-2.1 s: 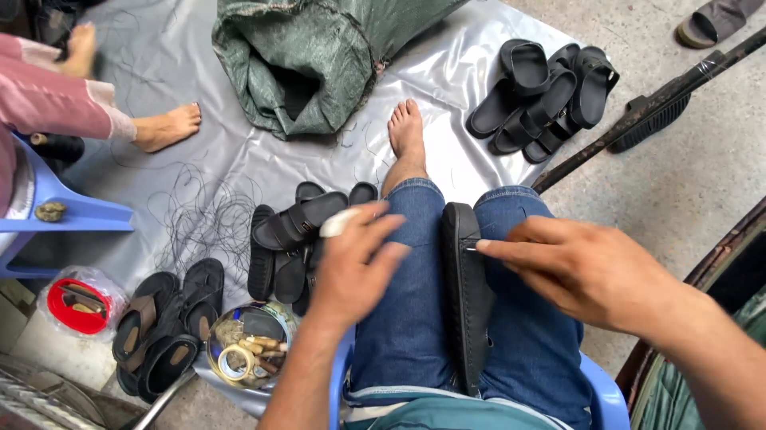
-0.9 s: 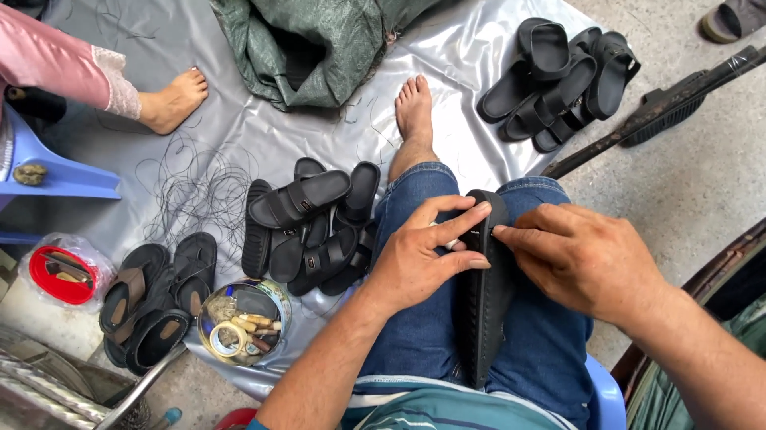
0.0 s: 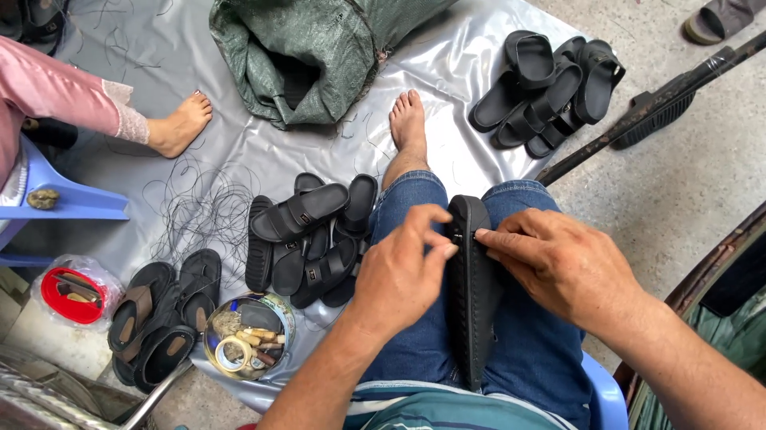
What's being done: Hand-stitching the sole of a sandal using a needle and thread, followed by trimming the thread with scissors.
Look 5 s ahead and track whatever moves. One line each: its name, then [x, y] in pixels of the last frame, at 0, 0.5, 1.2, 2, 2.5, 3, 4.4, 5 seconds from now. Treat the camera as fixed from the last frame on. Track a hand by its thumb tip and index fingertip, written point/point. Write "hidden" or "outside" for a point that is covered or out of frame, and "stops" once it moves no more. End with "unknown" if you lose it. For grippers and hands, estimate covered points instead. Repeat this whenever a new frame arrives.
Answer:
black slide sandal: [472, 291] [472, 297] [477, 296] [471, 295] [465, 309] [458, 293] stops
stitching awl needle: [473, 236] [484, 237] [494, 237] [514, 288] hidden hidden hidden hidden
red thread snips: hidden hidden hidden [687, 343] [687, 343] hidden [507, 252] [485, 241]
black stitching thread: [455, 239] [462, 237] [473, 235] hidden hidden hidden [461, 243] [459, 241]
left hand: [448, 250]/[443, 220] [434, 252]/[472, 216] [466, 225]/[468, 221] [404, 299]/[419, 285] [427, 271]/[441, 237] [365, 241]/[371, 223] [444, 236]/[451, 241] [446, 229]/[452, 236]
right hand: [497, 256]/[478, 233] [536, 282]/[485, 234] [517, 235]/[505, 234] [489, 290]/[478, 287] [481, 255]/[463, 255] [682, 324]/[683, 317] [499, 264]/[500, 234] [481, 249]/[482, 230]

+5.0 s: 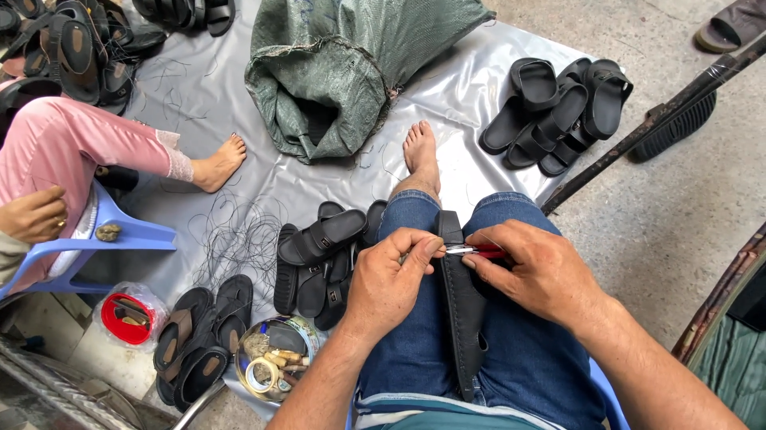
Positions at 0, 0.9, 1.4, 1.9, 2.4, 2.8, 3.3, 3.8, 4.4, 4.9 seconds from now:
black slide sandal: [461, 305] [481, 303] [521, 306] [490, 297] [421, 314] [371, 288] [448, 267] [466, 277] stops
stitching awl needle: hidden hidden hidden hidden hidden hidden [502, 313] [520, 312] [488, 324] [482, 326]
red thread snips: [475, 251] [570, 272] [598, 251] [655, 285] [705, 368] stops
black stitching thread: [445, 250] [522, 245] [567, 243] hidden hidden hidden hidden hidden hidden hidden
left hand: [432, 239]/[440, 246] [459, 262]/[464, 249] [551, 244]/[562, 230] [535, 203]/[515, 208] [403, 259]/[380, 278] [317, 313]/[321, 276] [474, 360]/[467, 324] [474, 354]/[458, 305] [465, 339]/[464, 304] [467, 342]/[463, 304]
right hand: [470, 258]/[470, 240] [557, 284]/[561, 263] [589, 265]/[590, 237] [646, 297]/[644, 278] outside [526, 359]/[509, 332] [475, 327]/[480, 287] [516, 329]/[501, 289] [522, 334]/[486, 321] [518, 336]/[480, 322]

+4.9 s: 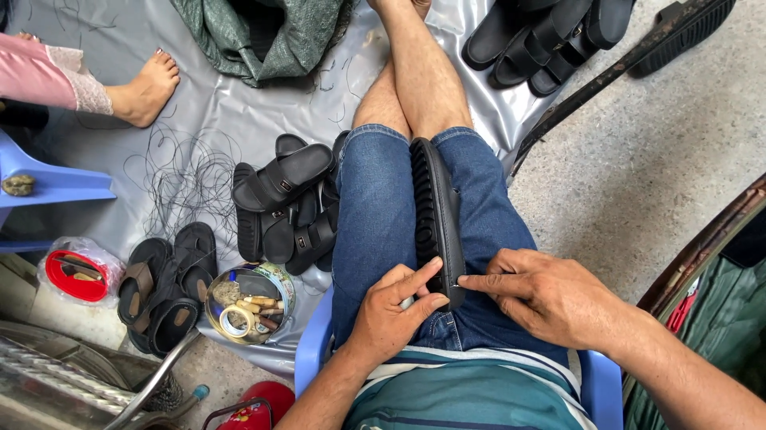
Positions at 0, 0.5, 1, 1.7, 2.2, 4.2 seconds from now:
stitching awl needle: [460, 285] [459, 285] [460, 283] [462, 287] [440, 288] [511, 252]
black stitching thread: hidden hidden hidden [429, 292] [407, 307] hidden
left hand: [442, 301]/[438, 262] [442, 303]/[438, 263] [449, 301]/[441, 263] [447, 302]/[415, 242] [406, 313]/[410, 307] unknown
right hand: [499, 296]/[456, 281] [501, 296]/[457, 282] [490, 286]/[461, 280] [467, 300]/[467, 289] [452, 296]/[450, 294] [513, 271]/[513, 266]

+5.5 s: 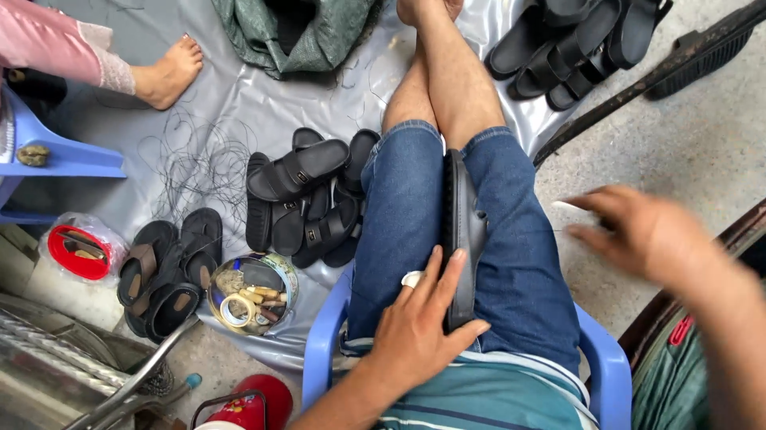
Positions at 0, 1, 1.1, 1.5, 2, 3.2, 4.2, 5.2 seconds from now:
stitching awl needle: [570, 208] [521, 300] [489, 303] [475, 298] [473, 297] [481, 294] [529, 302] [511, 291]
black stitching thread: hidden hidden hidden hidden hidden [458, 304] [488, 301] [462, 299]
left hand: [481, 326]/[456, 250] [463, 332]/[452, 307] [467, 332]/[456, 308] [466, 328]/[455, 305] [465, 327]/[456, 305] [445, 327]/[451, 328] [482, 301]/[484, 298] [465, 336]/[467, 336]
right hand: [569, 242]/[565, 207] [563, 329]/[520, 288] [526, 327]/[489, 296] [512, 315]/[472, 293] [508, 321]/[474, 291] [502, 317]/[484, 290] [523, 322]/[503, 277] [527, 303]/[523, 272]

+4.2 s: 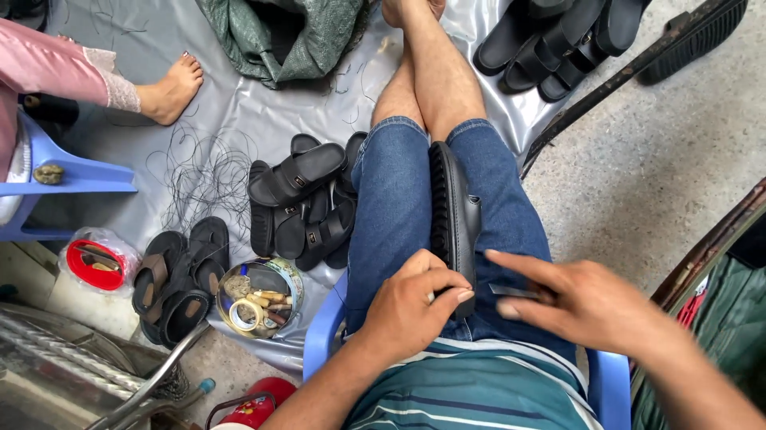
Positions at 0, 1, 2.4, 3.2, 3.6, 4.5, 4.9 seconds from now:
stitching awl needle: [512, 291] [496, 281] [484, 274] [463, 283] [462, 282] [463, 280] [469, 284]
black stitching thread: [472, 291] [445, 291] [445, 287] hidden hidden [451, 288] [441, 295]
left hand: [465, 292]/[468, 290] [448, 326]/[451, 327] [450, 323]/[433, 270] [388, 279]/[381, 263] [456, 311]/[445, 288] [454, 306]/[450, 286] [430, 309]/[434, 296]
right hand: [507, 311]/[487, 268] [512, 292]/[505, 262] [479, 283]/[476, 276] [503, 293]/[461, 278] [505, 294]/[463, 277] [491, 291]/[464, 275] [485, 295]/[465, 276]

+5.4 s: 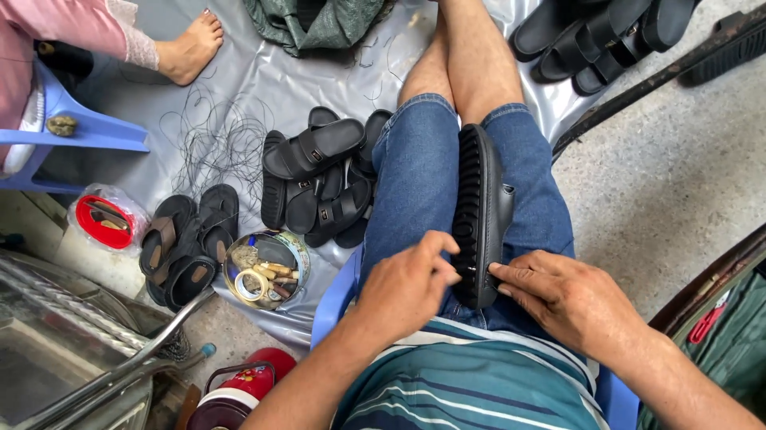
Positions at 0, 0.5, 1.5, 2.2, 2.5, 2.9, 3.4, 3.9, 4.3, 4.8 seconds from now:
stitching awl needle: [491, 275] hidden hidden [531, 261] [523, 266] [488, 266] stops
black stitching thread: [461, 265] hidden hidden [484, 261] hidden hidden hidden [471, 274] [467, 276] [462, 257]
left hand: [451, 276]/[457, 252] [497, 303]/[496, 258] [457, 303]/[468, 268] [463, 298]/[465, 255] [393, 281]/[421, 257] [469, 295]/[459, 261] [479, 301]/[468, 273] [477, 295]/[468, 273] [456, 293]/[457, 276] [457, 270]/[464, 251]
right hand: [507, 293]/[489, 269] [595, 299]/[551, 256] [655, 217]/[697, 182] [502, 260]/[493, 254] [519, 291]/[501, 255] [527, 277]/[487, 262] [529, 279]/[487, 263] [515, 280]/[485, 265] [505, 279]/[490, 262] [507, 283]/[490, 260]

